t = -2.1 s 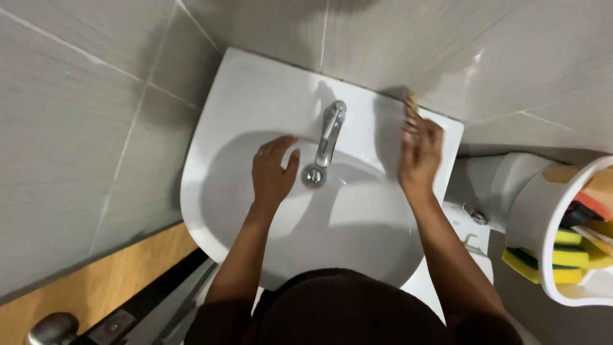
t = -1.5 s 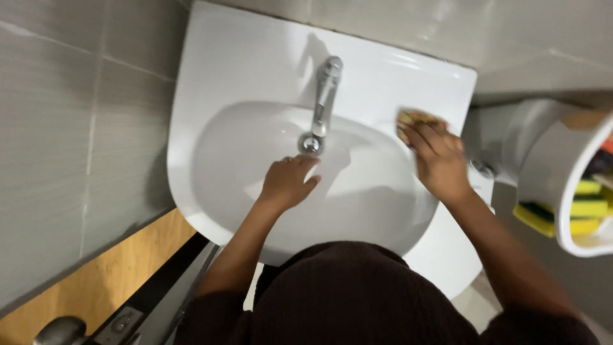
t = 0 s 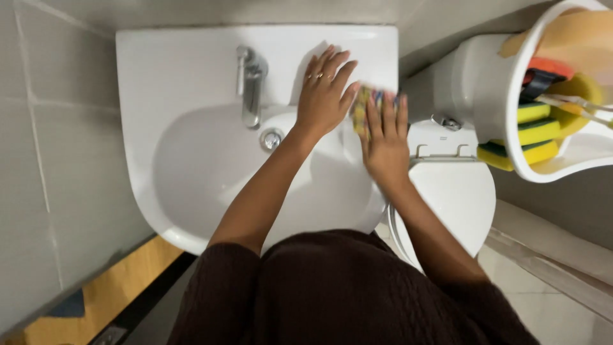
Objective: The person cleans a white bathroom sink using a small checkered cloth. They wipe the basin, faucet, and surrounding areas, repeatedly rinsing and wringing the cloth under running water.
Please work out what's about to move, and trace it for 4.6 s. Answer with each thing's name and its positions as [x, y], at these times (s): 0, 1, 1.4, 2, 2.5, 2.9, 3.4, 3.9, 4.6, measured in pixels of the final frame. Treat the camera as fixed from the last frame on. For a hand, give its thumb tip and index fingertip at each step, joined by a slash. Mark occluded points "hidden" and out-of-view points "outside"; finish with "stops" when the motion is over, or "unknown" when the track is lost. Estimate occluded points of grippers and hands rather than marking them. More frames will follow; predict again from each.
small checkered cloth: [372, 107] [399, 113] [390, 82] [387, 89] [344, 66] [308, 165] [313, 208] [209, 188] [282, 210]
left hand: [356, 83]/[354, 63] [349, 86]/[354, 66] [348, 83]/[349, 65] [346, 83]/[349, 63] [344, 159]/[344, 144] [203, 226]/[174, 227] [182, 235]/[161, 235] [181, 245]/[161, 243] [181, 236]/[167, 230]
right hand: [363, 128]/[370, 100] [394, 127]/[401, 99] [377, 101]/[382, 71] [376, 103]/[377, 76] [332, 93]/[325, 60] [320, 174]/[295, 162] [321, 213]/[326, 213] [223, 187]/[208, 191] [288, 204]/[291, 211]

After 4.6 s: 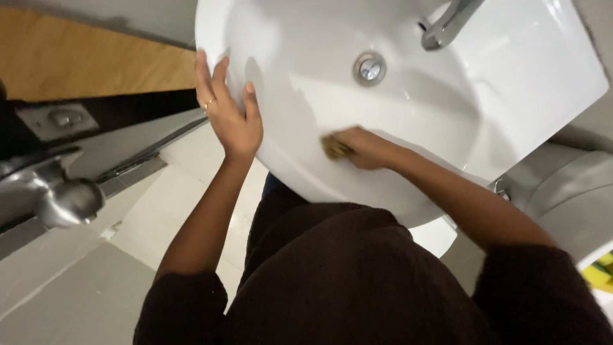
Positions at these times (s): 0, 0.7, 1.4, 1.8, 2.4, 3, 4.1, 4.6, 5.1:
small checkered cloth: [335, 147] [310, 126] [251, 30] outside [209, 35] [365, 144] outside [385, 125] [323, 47]
left hand: [245, 83]/[225, 59] [235, 83]/[223, 56] [229, 72]/[172, 27] [218, 69]/[167, 25] [158, 53]/[168, 24] [202, 92]/[178, 65] [267, 77]/[265, 57] [267, 74]/[266, 60] [257, 97]/[261, 82]
right hand: [344, 146]/[345, 155] [316, 134]/[317, 133] outside [250, 10]/outside [227, 73]/[201, 64] [372, 174]/[351, 165] [360, 2]/outside [379, 139]/[378, 118] [324, 66]/[316, 45]

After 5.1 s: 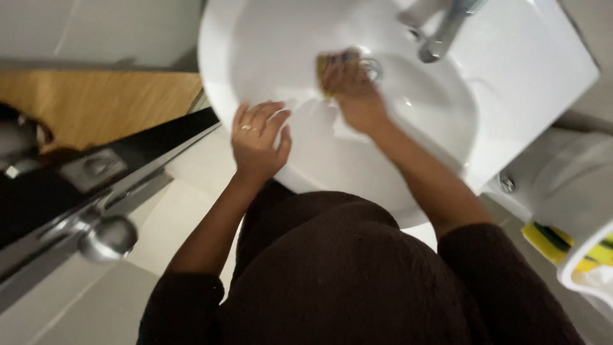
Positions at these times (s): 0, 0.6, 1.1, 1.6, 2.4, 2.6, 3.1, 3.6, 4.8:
small checkered cloth: [337, 71] [329, 132] [373, 167] [367, 166] [384, 91] [394, 77] [415, 74] [400, 65] [386, 76]
chrome faucet lever: [484, 5] [484, 5] hidden hidden [470, 14] [494, 35] [501, 24] stops
left hand: [286, 126]/[290, 112] [285, 127]/[290, 116] [285, 129]/[328, 106] [316, 108]/[365, 97] [390, 86]/[386, 82] [398, 77]/[395, 69] [410, 79]/[423, 76] [384, 82]/[373, 59] [354, 59]/[356, 54]
right hand: [338, 88]/[331, 70] [335, 157]/[318, 143] [368, 153]/[365, 139] [350, 153]/[361, 156] [477, 13]/[475, 20] [494, 40]/[484, 38] [428, 85]/[432, 72] [423, 67]/[420, 65] [417, 74]/[412, 72]

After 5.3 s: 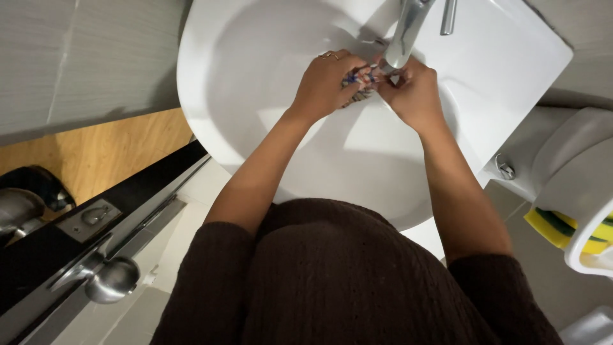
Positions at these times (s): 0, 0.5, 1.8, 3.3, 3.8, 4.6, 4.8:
small checkered cloth: [363, 81] [358, 83] [331, 140] [307, 56] [290, 120] [336, 122] [339, 125]
chrome faucet lever: [448, 17] [420, 16] [421, 6] stops
left hand: [358, 84]/[364, 68] [373, 81]/[374, 80] [324, 163]/[331, 155] [234, 108]/[227, 93] [235, 110]/[228, 95] [331, 130]/[327, 109] [327, 130]/[323, 122]
right hand: [378, 80]/[376, 63] [431, 3]/[433, 17] [347, 157]/[343, 153] [320, 72]/[301, 49] [294, 144]/[281, 130] [341, 137]/[352, 111] [344, 136]/[349, 111]

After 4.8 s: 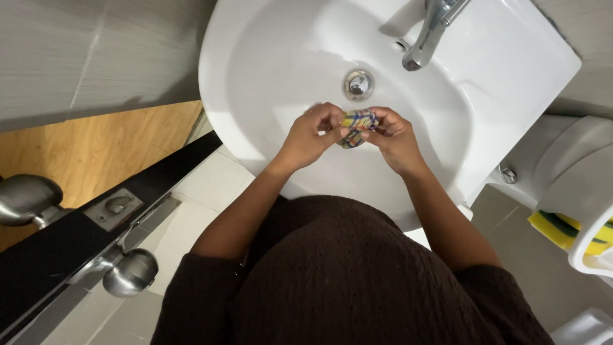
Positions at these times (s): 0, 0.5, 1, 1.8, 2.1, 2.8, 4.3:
small checkered cloth: [356, 126] [349, 109] [356, 124] [357, 120] [354, 122] [363, 121] [363, 114]
left hand: [346, 129]/[342, 122] [342, 129]/[340, 111] [347, 120]/[345, 115] [308, 100]/[311, 100] [307, 99]/[309, 101] [315, 87]/[318, 97] [357, 108]/[358, 102]
right hand: [359, 136]/[365, 112] [369, 120]/[367, 115] [371, 131]/[366, 118] [412, 104]/[409, 97] [409, 107]/[407, 102] [419, 104]/[409, 114] [375, 116]/[367, 111]

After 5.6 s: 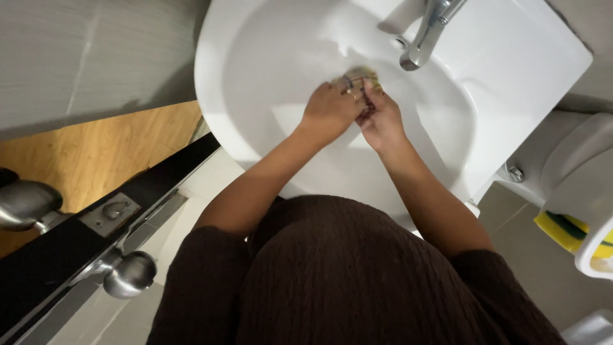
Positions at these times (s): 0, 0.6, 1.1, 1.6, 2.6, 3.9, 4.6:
small checkered cloth: [358, 84] [304, 32] [327, 61] [295, 48] [317, 49] [201, 20] [218, 94]
left hand: [357, 103]/[363, 101] [255, 93]/[253, 83] [244, 106]/[247, 98] [221, 108]/[223, 94] [233, 109]/[230, 97] [204, 168]/[208, 142] [208, 169]/[224, 150]
right hand: [365, 77]/[365, 87] [314, 37]/[318, 5] [324, 58]/[329, 46] [298, 52]/[300, 22] [311, 66]/[314, 43] [220, 25]/[203, 27] [237, 103]/[214, 99]

